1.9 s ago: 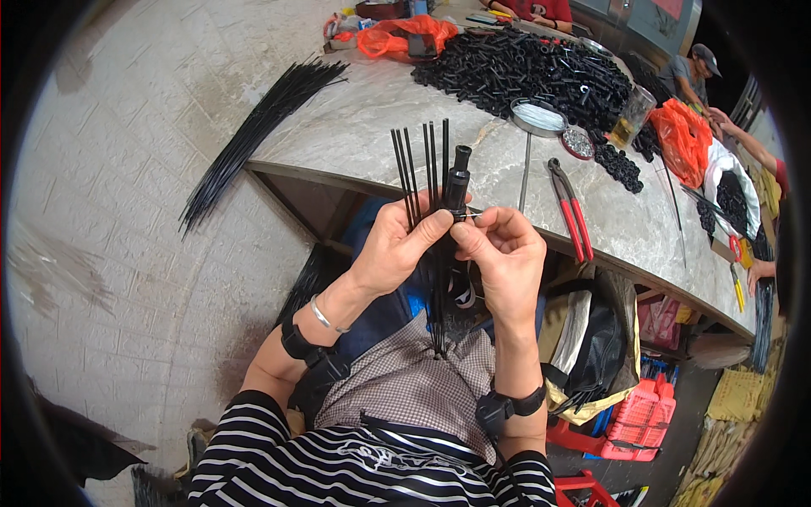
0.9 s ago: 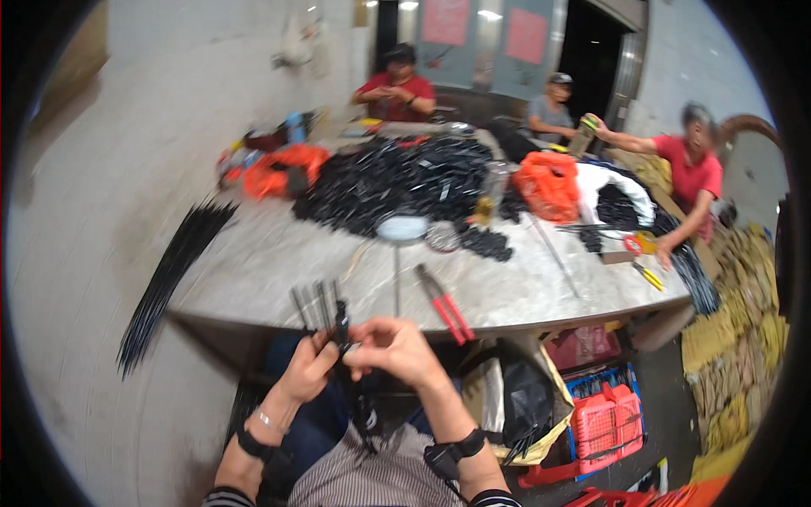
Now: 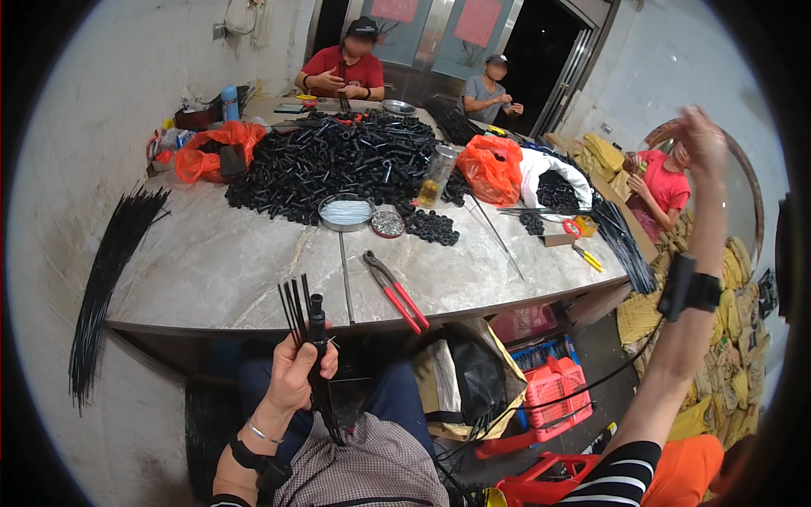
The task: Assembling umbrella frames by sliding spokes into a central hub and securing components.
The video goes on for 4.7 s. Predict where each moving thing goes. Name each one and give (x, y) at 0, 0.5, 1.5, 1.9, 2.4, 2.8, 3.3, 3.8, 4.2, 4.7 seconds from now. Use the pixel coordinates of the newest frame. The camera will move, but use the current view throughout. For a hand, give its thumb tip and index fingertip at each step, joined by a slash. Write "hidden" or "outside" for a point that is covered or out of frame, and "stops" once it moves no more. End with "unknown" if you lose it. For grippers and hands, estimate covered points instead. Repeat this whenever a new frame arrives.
black umbrella spoke bundle with hub: (314, 355) (287, 367) (303, 342) (323, 310) (241, 257) (302, 302) (307, 325) (301, 346) (311, 352) (287, 326)
red-handled pincers: (394, 290) (394, 290) (394, 290) (394, 290) (394, 290) (394, 290) (394, 290) (394, 290) (394, 290) (402, 272)
left hand: (308, 345)/(326, 324) (283, 360)/(302, 334) (296, 335)/(309, 308) (319, 295)/(338, 272) (225, 206)/(244, 204) (299, 288)/(318, 240) (300, 322)/(318, 286) (297, 365)/(311, 317) (293, 358)/(319, 323) (282, 317)/(305, 325)
right hand: (680, 112)/(681, 107) (698, 105)/(689, 86) (316, 355)/(315, 317) (351, 325)/(355, 288) (366, 306)/(359, 294) (346, 304)/(353, 256) (338, 328)/(340, 310) (333, 358)/(346, 352) (340, 356)/(348, 354) (401, 287)/(410, 282)

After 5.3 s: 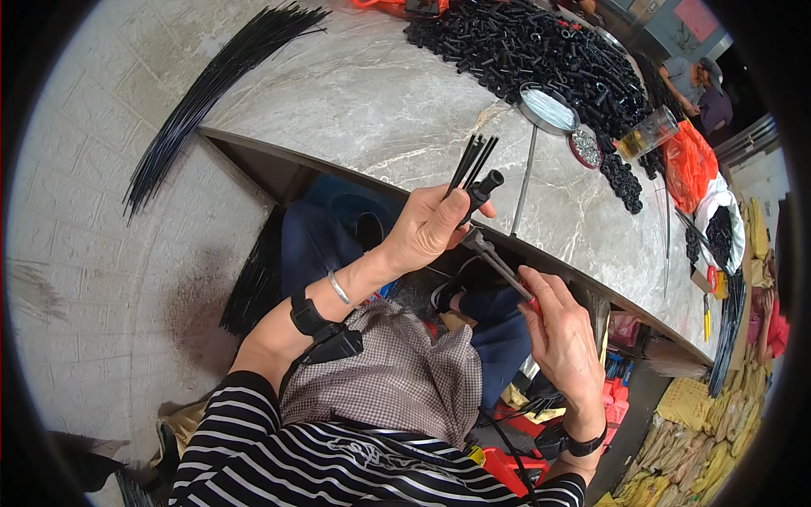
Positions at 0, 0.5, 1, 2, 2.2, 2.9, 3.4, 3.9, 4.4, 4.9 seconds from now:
black umbrella spoke bundle with hub: (463, 213) (465, 218) (475, 230) (480, 233) (485, 237) (477, 240) (479, 243) (480, 255) (476, 259) (473, 255)
red-handled pincers: (507, 274) (509, 272) (517, 296) (517, 309) (515, 313) (509, 319) (514, 315) (512, 348) (499, 347) (495, 334)
left hand: (460, 194)/(487, 217) (466, 204)/(492, 226) (476, 216)/(499, 240) (482, 225)/(506, 249) (485, 225)/(509, 251) (476, 228)/(505, 253) (475, 231)/(504, 255) (465, 247)/(506, 272) (462, 253)/(502, 279) (468, 247)/(498, 277)
right hand: (530, 309)/(528, 272) (536, 311)/(537, 274) (512, 335)/(533, 305) (516, 354)/(526, 335) (508, 354)/(533, 341) (510, 372)/(523, 344) (516, 360)/(540, 333) (508, 408)/(499, 370) (494, 404)/(477, 368) (493, 377)/(501, 333)

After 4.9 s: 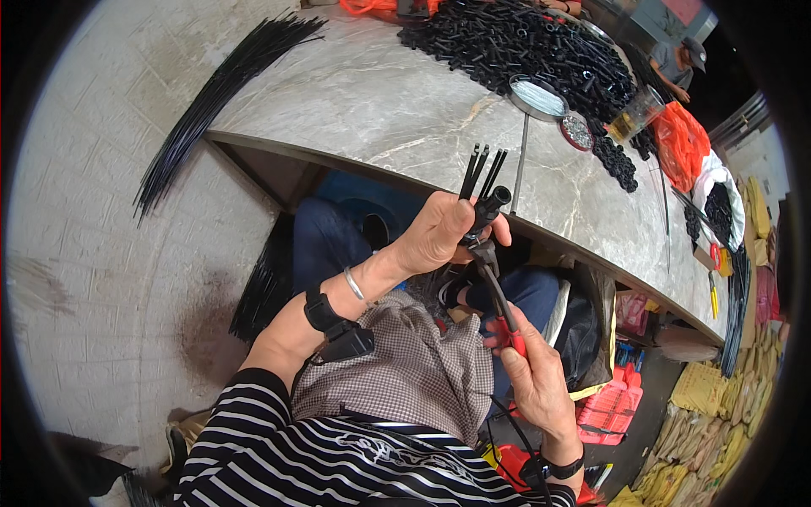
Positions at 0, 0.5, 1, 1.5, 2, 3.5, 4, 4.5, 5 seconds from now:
black umbrella spoke bundle with hub: (474, 222) (474, 227) (474, 232) (451, 200) (441, 176) (445, 192) stops
red-handled pincers: (502, 304) (499, 304) (498, 307) (545, 238) (565, 202) stops
right hand: (503, 349)/(508, 307) (503, 348)/(505, 309) (506, 348)/(507, 328) (549, 273)/(554, 253) (587, 165)/(589, 157) (576, 139)/(574, 134) (583, 141)/(572, 128) (585, 140)/(573, 121) (587, 146)/(577, 133)

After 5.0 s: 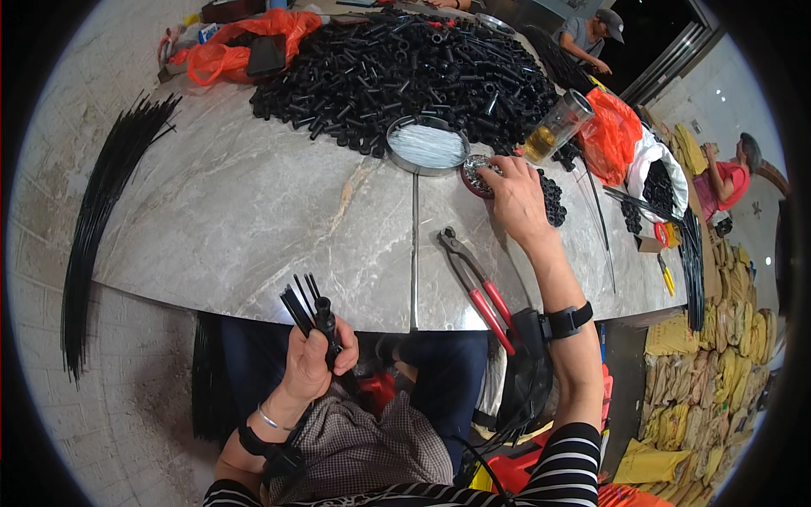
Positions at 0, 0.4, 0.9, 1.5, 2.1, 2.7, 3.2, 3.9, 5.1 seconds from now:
black umbrella spoke bundle with hub: (323, 333) (322, 333) (321, 336) (320, 340) (345, 352) (352, 403) (356, 404) (356, 407) (354, 412)
right hand: (497, 185)/(483, 170) (484, 183)/(483, 172) (488, 179)/(488, 173) (523, 152)/(513, 151) (447, 323)/(440, 299) (383, 420)/(388, 402) (388, 421)/(394, 406) (389, 419)/(395, 406) (380, 414)/(386, 394)

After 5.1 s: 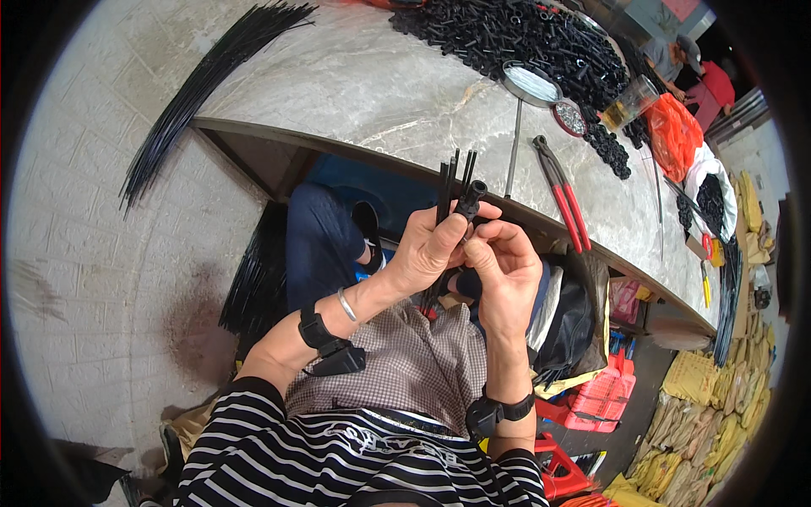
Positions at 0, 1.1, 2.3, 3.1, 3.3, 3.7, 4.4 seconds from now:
black umbrella spoke bundle with hub: (454, 228) (425, 199) (424, 204) (438, 210) (428, 199) (419, 201) (364, 222)
red-handled pincers: (561, 191) (466, 294) (470, 290) (478, 282) (465, 259) (548, 191) (549, 181)
left hand: (461, 215)/(493, 211) (411, 169)/(460, 203) (411, 179)/(459, 207) (438, 184)/(468, 217) (420, 153)/(467, 190) (409, 153)/(456, 185) (174, 131)/(191, 158)
right hand: (472, 243)/(482, 226) (486, 325)/(463, 305) (490, 306)/(465, 297) (490, 322)/(487, 323) (471, 302)/(474, 284) (553, 227)/(566, 199) (466, 341)/(466, 303)

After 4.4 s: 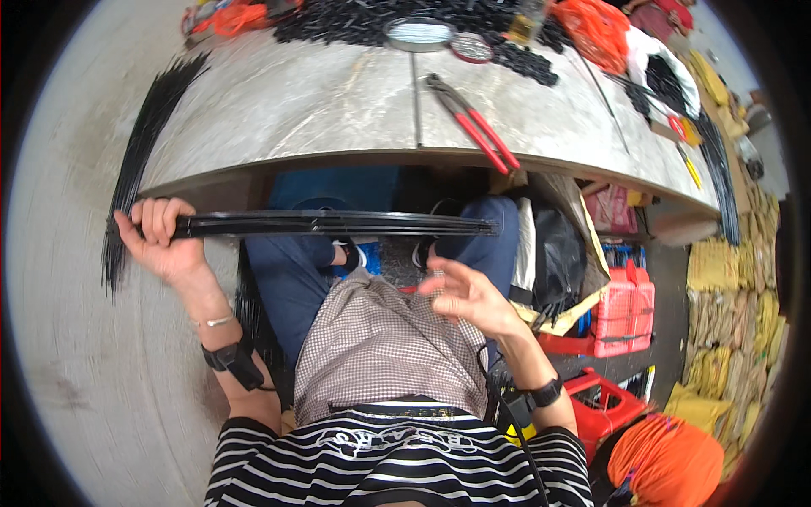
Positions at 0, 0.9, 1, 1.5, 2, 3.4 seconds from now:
black umbrella spoke bundle with hub: (298, 224) (519, 216) (500, 249) (424, 256) (392, 248) (436, 226)
left hand: (116, 212)/(135, 228) (402, 327)/(418, 314) (427, 285)/(439, 256) (472, 198)/(490, 122) (428, 145)/(448, 109) (392, 93)/(407, 65)
right hand: (435, 305)/(429, 267) (561, 168)/(539, 176) (520, 201)/(504, 205) (429, 227)/(443, 226) (412, 207)/(435, 216) (457, 160)/(472, 172)

